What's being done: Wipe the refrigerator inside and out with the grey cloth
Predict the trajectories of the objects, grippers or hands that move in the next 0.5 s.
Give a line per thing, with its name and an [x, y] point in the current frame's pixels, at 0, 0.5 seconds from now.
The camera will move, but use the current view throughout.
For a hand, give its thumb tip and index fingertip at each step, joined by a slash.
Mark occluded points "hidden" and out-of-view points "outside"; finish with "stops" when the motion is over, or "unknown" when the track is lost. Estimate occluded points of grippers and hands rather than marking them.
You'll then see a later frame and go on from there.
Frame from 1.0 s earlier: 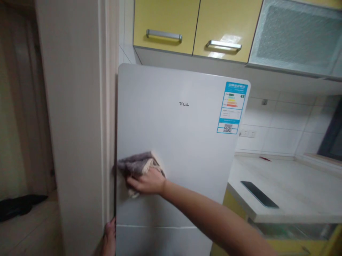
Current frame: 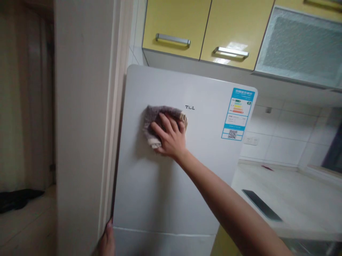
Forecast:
grey cloth: [165, 124] [128, 210]
right hand: [153, 145]/[152, 125] [118, 221]/[116, 217]

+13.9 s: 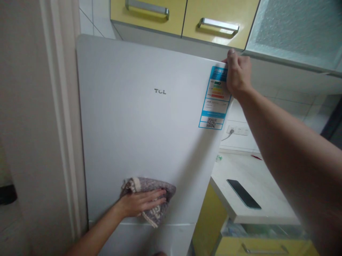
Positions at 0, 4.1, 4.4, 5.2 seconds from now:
grey cloth: [149, 198] [206, 66] [205, 175] [92, 132]
left hand: [142, 202]/[165, 197] [232, 80]/[224, 68] [213, 187]/[216, 182] [116, 136]/[111, 132]

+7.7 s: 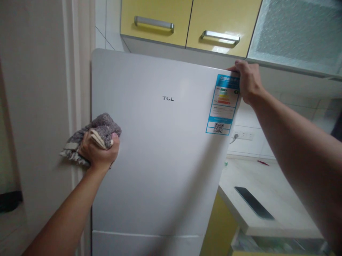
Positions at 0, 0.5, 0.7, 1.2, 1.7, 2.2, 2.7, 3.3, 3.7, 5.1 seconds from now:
grey cloth: [94, 139] [100, 192] [109, 215] [163, 233] [165, 151] [108, 84] [154, 92] [131, 162] [121, 192] [199, 208]
left hand: [115, 136]/[103, 135] [116, 191]/[110, 196] [124, 213]/[122, 215] [175, 245]/[176, 233] [181, 158]/[176, 157] [141, 76]/[123, 71] [181, 103]/[174, 92] unknown

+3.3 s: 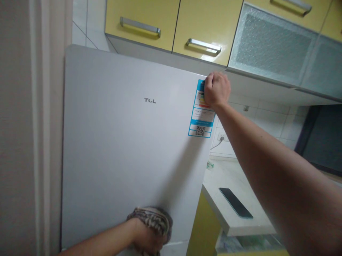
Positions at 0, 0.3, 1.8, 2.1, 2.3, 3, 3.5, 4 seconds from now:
grey cloth: [109, 168] [98, 201] [183, 212] [165, 195] [151, 181] [80, 113] [80, 99] [82, 98]
right hand: [211, 73]/[206, 83] [212, 73]/[208, 84] [198, 75]/[206, 83] [199, 75]/[206, 84] [199, 76]/[206, 84] [202, 74]/[206, 83] stops

